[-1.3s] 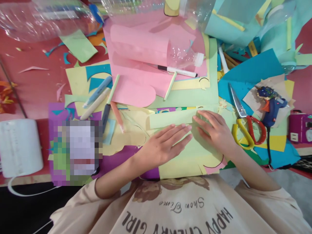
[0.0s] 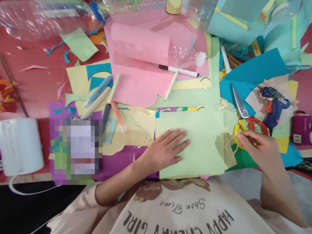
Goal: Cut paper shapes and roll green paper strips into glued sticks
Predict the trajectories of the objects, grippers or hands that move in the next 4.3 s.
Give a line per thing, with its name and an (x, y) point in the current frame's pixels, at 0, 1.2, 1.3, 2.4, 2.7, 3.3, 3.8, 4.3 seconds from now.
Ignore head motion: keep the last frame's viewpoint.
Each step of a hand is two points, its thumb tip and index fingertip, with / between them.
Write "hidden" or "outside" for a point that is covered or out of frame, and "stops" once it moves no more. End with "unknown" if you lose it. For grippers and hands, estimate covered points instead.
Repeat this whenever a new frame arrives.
left hand: (183, 157)/(189, 141) (180, 145)/(185, 133) (180, 148)/(188, 139) (185, 147)/(187, 128) (185, 146)/(187, 128) (184, 146)/(186, 126) (184, 145)/(185, 125) (187, 141)/(185, 123)
right hand: (235, 136)/(237, 140) (197, 133)/(190, 118) (198, 134)/(191, 119) (194, 138)/(189, 122) (194, 138)/(190, 122) (193, 138)/(191, 123) (193, 137)/(190, 123) (190, 133)/(189, 119)

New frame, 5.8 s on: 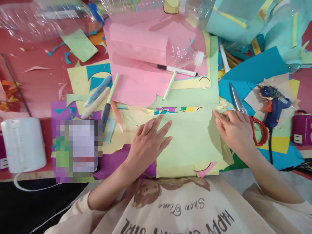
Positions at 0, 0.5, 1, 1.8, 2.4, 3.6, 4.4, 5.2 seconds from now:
light green paper sheet: (188, 140) (186, 138) (186, 137) (175, 102) (163, 63) (147, 57) (157, 58) (156, 62)
scissors with yellow and red handles: (245, 117) (245, 117) (245, 117) (245, 117) (246, 119) hidden (211, 146) (207, 143)
right hand: (218, 120)/(214, 112) (216, 121)/(218, 111) (212, 116)/(204, 111) (247, 125)/(252, 109) (239, 127)/(250, 112) unknown

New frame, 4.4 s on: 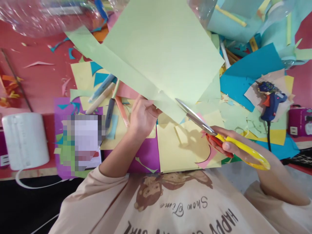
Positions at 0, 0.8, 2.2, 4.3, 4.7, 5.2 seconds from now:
light green paper sheet: (163, 51) (162, 56) (172, 69) (183, 78) (185, 79) (187, 83)
scissors with yellow and red handles: (216, 135) (212, 133) (210, 136) (206, 138) (211, 138) (210, 137)
left hand: (152, 101)/(153, 93) (152, 100)/(153, 92) (167, 106)/(169, 101) (173, 112)/(173, 99) (171, 109)/(172, 101) (171, 110)/(170, 95)
right hand: (220, 142)/(204, 135) (211, 142)/(199, 135) (216, 146)/(198, 137) (209, 148)/(198, 144) (215, 150)/(201, 141) unknown

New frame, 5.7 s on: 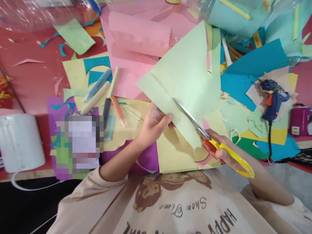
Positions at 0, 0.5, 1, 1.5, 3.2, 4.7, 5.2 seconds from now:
light green paper sheet: (186, 83) (187, 83) (189, 86) (189, 90) (194, 96) hidden hidden
scissors with yellow and red handles: (210, 138) (207, 137) (213, 142) (207, 139) (202, 137) hidden (197, 132)
left hand: (174, 115)/(167, 105) (171, 115)/(166, 102) (167, 106)/(163, 100) (173, 110)/(167, 107) (169, 108)/(170, 95) unknown
right hand: (216, 152)/(198, 142) (210, 150)/(197, 140) (223, 162)/(201, 143) (214, 151)/(196, 140) (204, 149)/(193, 140) unknown

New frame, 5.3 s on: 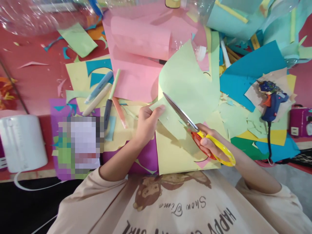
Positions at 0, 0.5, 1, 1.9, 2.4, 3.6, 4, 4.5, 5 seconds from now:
scissors with yellow and red handles: (198, 131) (237, 113) (240, 105) stops
light green paper strip: hidden (174, 127) (176, 126) (190, 112) (180, 110) (195, 103) (192, 104) (194, 103) (196, 104)
right hand: (198, 140)/(190, 135) (230, 120)/(227, 114) (237, 113)/(241, 99) (192, 96)/(196, 106) (206, 87)/(204, 82) (186, 110)/(185, 115) (184, 105)/(188, 113) (187, 105)/(189, 108) (189, 102)/(192, 107)

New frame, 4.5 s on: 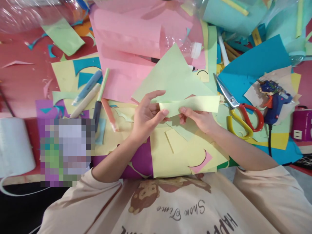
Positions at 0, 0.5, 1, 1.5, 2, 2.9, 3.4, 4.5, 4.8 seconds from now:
left hand: (170, 109)/(163, 93) (172, 104)/(170, 100) (170, 104)/(167, 99) (167, 103)/(165, 98) (160, 101)/(158, 95) (160, 99)/(158, 105) (162, 99)/(158, 105) (160, 102)/(156, 116) (159, 100)/(156, 114)
right hand: (180, 108)/(183, 111) (183, 104)/(187, 110) (182, 103)/(188, 110) stops

